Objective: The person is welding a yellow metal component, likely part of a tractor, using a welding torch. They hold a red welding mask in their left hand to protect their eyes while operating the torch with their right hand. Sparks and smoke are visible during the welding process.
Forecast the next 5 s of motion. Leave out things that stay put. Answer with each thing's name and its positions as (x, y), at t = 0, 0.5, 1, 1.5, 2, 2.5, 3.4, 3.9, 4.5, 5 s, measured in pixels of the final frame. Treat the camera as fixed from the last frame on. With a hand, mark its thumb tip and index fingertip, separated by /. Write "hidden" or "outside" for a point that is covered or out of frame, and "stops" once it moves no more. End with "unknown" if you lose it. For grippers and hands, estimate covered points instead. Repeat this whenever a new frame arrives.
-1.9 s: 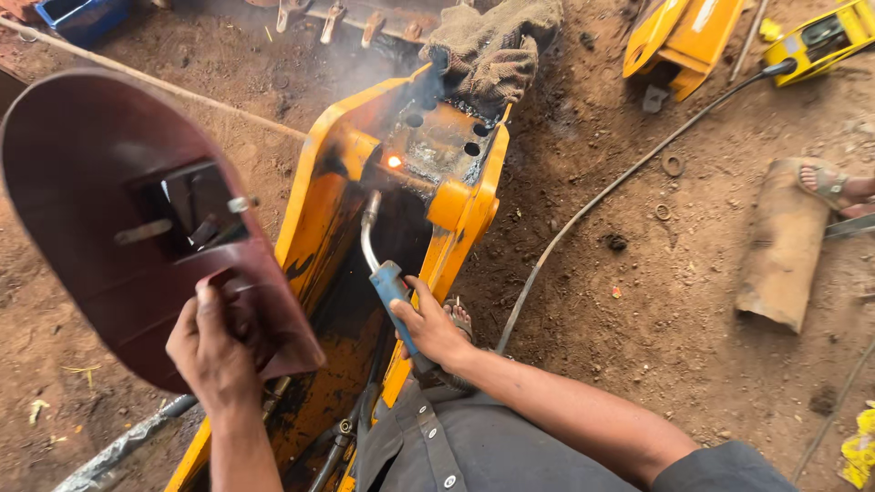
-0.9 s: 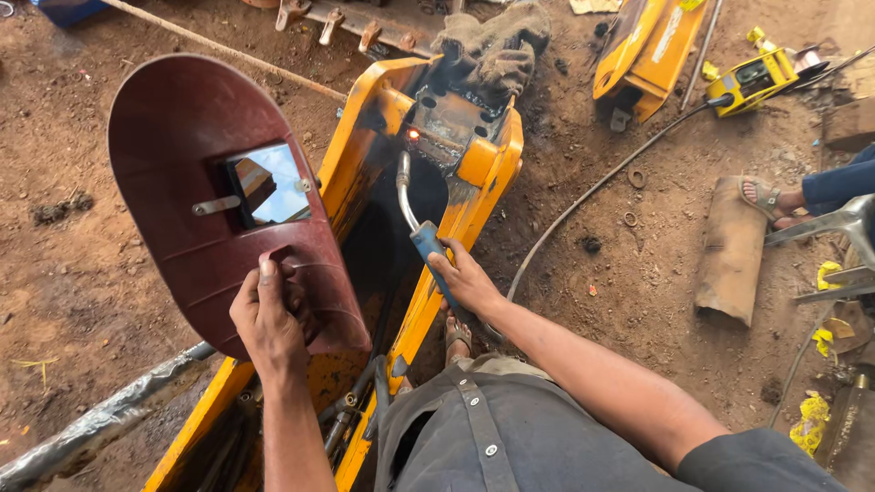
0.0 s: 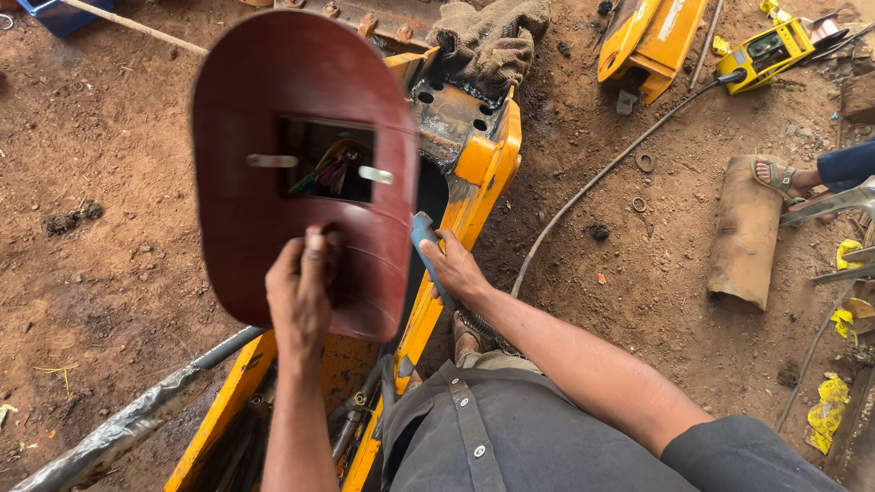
red handheld welding mask: (304, 178) (408, 192) (407, 194) (402, 193) (253, 171) (219, 174) (376, 177) (394, 187) (393, 186) (275, 159)
blue-handled welding torch: (422, 232) hidden hidden hidden (422, 224) (421, 228) (450, 290) hidden hidden (418, 224)
left hand: (317, 235)/(335, 245) (391, 246)/(378, 265) (390, 246)/(382, 263) (387, 244)/(381, 258) (277, 209)/(302, 231) (250, 216)/(277, 241) (367, 224)/(360, 242) (383, 231)/(375, 244) (382, 231)/(375, 247) (298, 216)/(321, 231)
right hand: (425, 243)/(437, 233) (414, 249)/(411, 227) (410, 246)/(407, 225) (411, 244)/(409, 223) (424, 231)/(437, 222) (425, 237)/(436, 231) (418, 249)/(414, 239) (432, 252)/(424, 250) (435, 255)/(430, 251) (423, 231)/(435, 221)

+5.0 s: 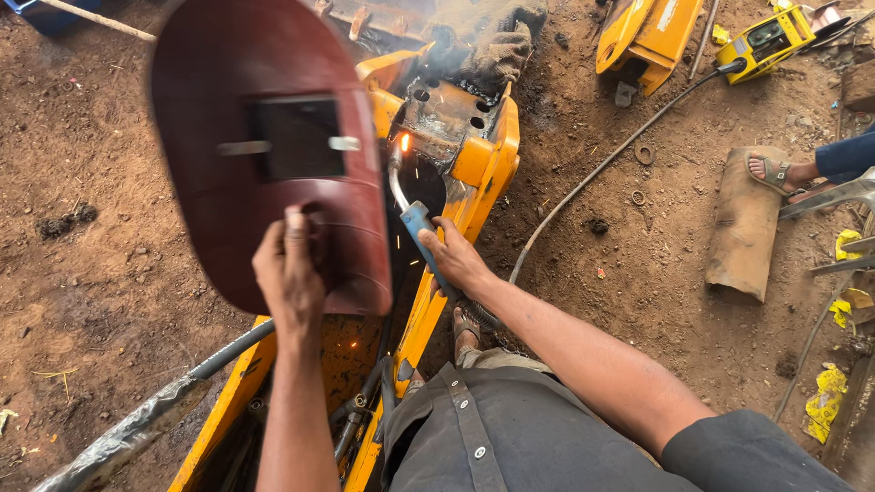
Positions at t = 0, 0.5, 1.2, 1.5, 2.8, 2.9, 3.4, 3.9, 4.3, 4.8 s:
red handheld welding mask: (271, 157) (246, 161) (372, 166) (396, 173) (392, 178) (389, 178) (237, 173) (237, 180) (242, 184) (253, 179)
blue-handled welding torch: (417, 221) (419, 220) (453, 283) hidden hidden hidden (417, 224) (416, 237) stops
left hand: (296, 215)/(319, 230) (276, 218)/(302, 236) (363, 218)/(357, 239) (383, 225)/(374, 245) (379, 229)/(372, 247) (376, 229)/(369, 245) (269, 229)/(298, 246) (268, 234)/(296, 251) (273, 234)/(300, 254) (282, 231)/(306, 251)
right hand: (422, 228)/(434, 218) (425, 229)/(434, 222) (424, 238)/(422, 228) (424, 245)/(419, 241) (403, 217)/(403, 202) (405, 214)/(406, 199) (424, 233)/(435, 221) (422, 248)/(432, 238) stops

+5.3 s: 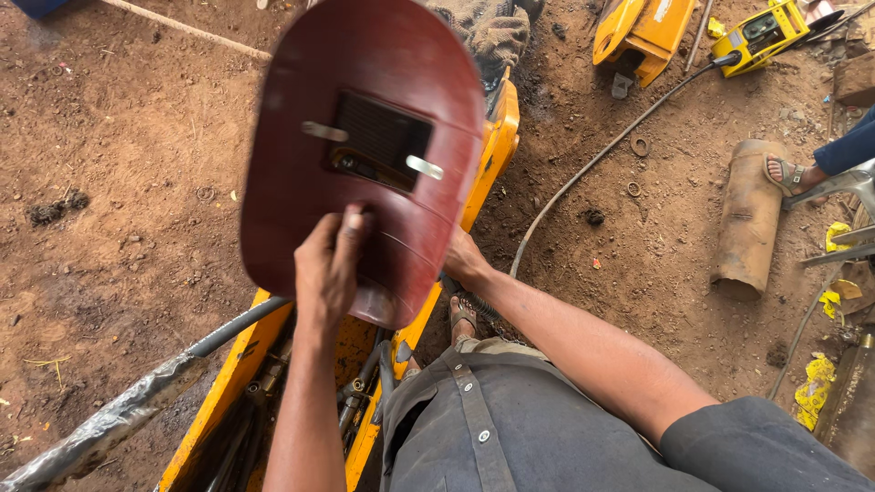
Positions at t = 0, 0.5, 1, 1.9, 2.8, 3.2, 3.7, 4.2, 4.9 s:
red handheld welding mask: (364, 160) (400, 174) (332, 158) (244, 177) (296, 175) (403, 176) (394, 177) (296, 173) (308, 173)
blue-handled welding torch: (448, 282) (442, 269) (435, 255) (430, 215) (436, 205) stops
left hand: (358, 214)/(363, 230) (386, 225)/(376, 241) (336, 211)/(351, 225) (277, 228)/(305, 240) (312, 228)/(336, 239) (392, 231)/(387, 242) (384, 232)/(383, 245) (316, 221)/(340, 234) (322, 225)/(342, 246)
right hand: (416, 228)/(417, 219) (408, 228)/(407, 215) (420, 239)/(428, 222) (448, 229)/(457, 217) (452, 219)/(462, 204) (450, 229)/(456, 207) (450, 231)/(457, 209) (452, 225)/(461, 201) (454, 219)/(465, 209)

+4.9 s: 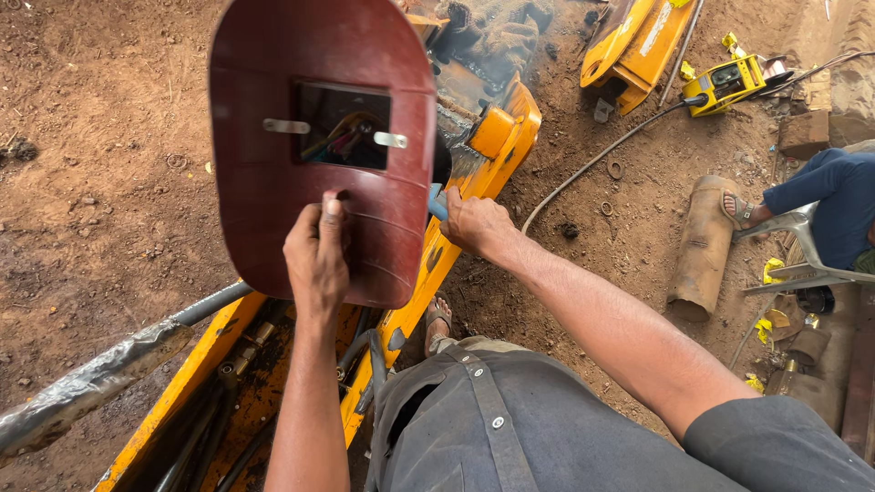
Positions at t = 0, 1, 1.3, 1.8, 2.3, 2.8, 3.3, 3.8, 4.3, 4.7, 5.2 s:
red handheld welding mask: (324, 148) (408, 167) (329, 152) (295, 151) (401, 166) (407, 173) (299, 156) (319, 155) (392, 165) (415, 173) (380, 163)
left hand: (333, 201)/(346, 226) (395, 215)/(386, 229) (339, 201)/(351, 218) (317, 201)/(336, 225) (389, 214)/(382, 234) (395, 220)/(388, 234) (320, 203)/(340, 224) (333, 204)/(348, 227) (381, 212)/(377, 225) (400, 220)/(392, 234) (372, 209)/(374, 224)
right hand: (449, 216)/(459, 208) (439, 226)/(449, 210) (446, 225)/(458, 209) (447, 224)/(459, 208) (438, 222)/(450, 211) (439, 225)/(448, 204) (450, 228)/(461, 213) (450, 233)/(462, 211) (445, 226)/(454, 211) (444, 231)/(452, 213) (441, 233)/(452, 213)

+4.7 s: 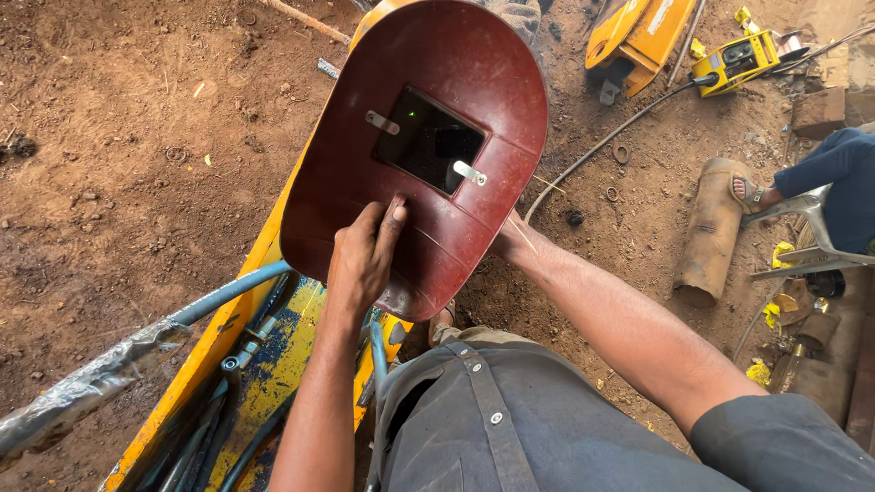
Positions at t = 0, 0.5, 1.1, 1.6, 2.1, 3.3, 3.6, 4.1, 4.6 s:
red handheld welding mask: (414, 159) (378, 148) (274, 144) (272, 143) (273, 144) (413, 162) (394, 161) (229, 141) (264, 138)
left hand: (400, 207)/(392, 221) (371, 196)/(373, 212) (302, 192)/(324, 218) (300, 191)/(322, 219) (301, 195)/(324, 220) (399, 212)/(390, 229) (383, 207)/(378, 229) (266, 196)/(294, 218) (291, 195)/(311, 221)
right hand: (445, 218)/(453, 200) (443, 220)/(454, 200) (450, 219)/(462, 200) (449, 226)/(462, 207) (447, 221)/(460, 202) (443, 220)/(453, 209) (443, 222)/(453, 210) (436, 230)/(448, 208) (424, 222)/(438, 204)

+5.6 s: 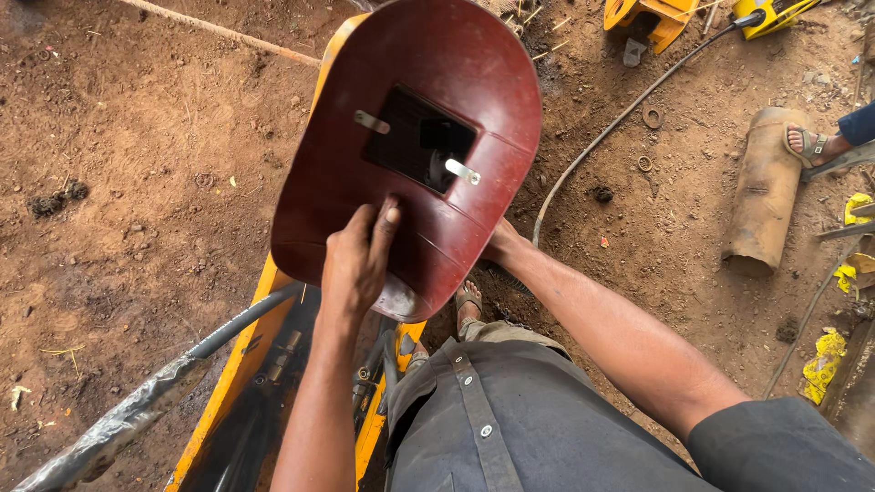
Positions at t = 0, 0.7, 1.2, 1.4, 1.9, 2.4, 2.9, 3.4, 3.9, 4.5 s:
red handheld welding mask: (406, 159) (408, 160) (408, 160) (406, 160) (286, 146) (235, 153) (355, 149) (403, 158) (402, 156) (326, 139)
blue-handled welding torch: hidden hidden hidden hidden (423, 189) (428, 190) (471, 246) hidden hidden (446, 185)
left hand: (392, 207)/(381, 221) (395, 211)/(384, 229) (394, 211)/(383, 230) (394, 212)/(381, 229) (308, 197)/(330, 213) (272, 205)/(299, 226) (349, 199)/(353, 210) (389, 210)/(380, 227) (388, 210)/(380, 225) (335, 194)/(350, 200)
right hand: (439, 214)/(439, 207) (441, 212)/(438, 201) (440, 208)/(436, 196) (442, 208)/(438, 195) (432, 211)/(448, 186) (434, 208)/(447, 190) (435, 207)/(442, 187) (452, 202)/(446, 195) (454, 197)/(446, 194) (445, 195)/(451, 183)

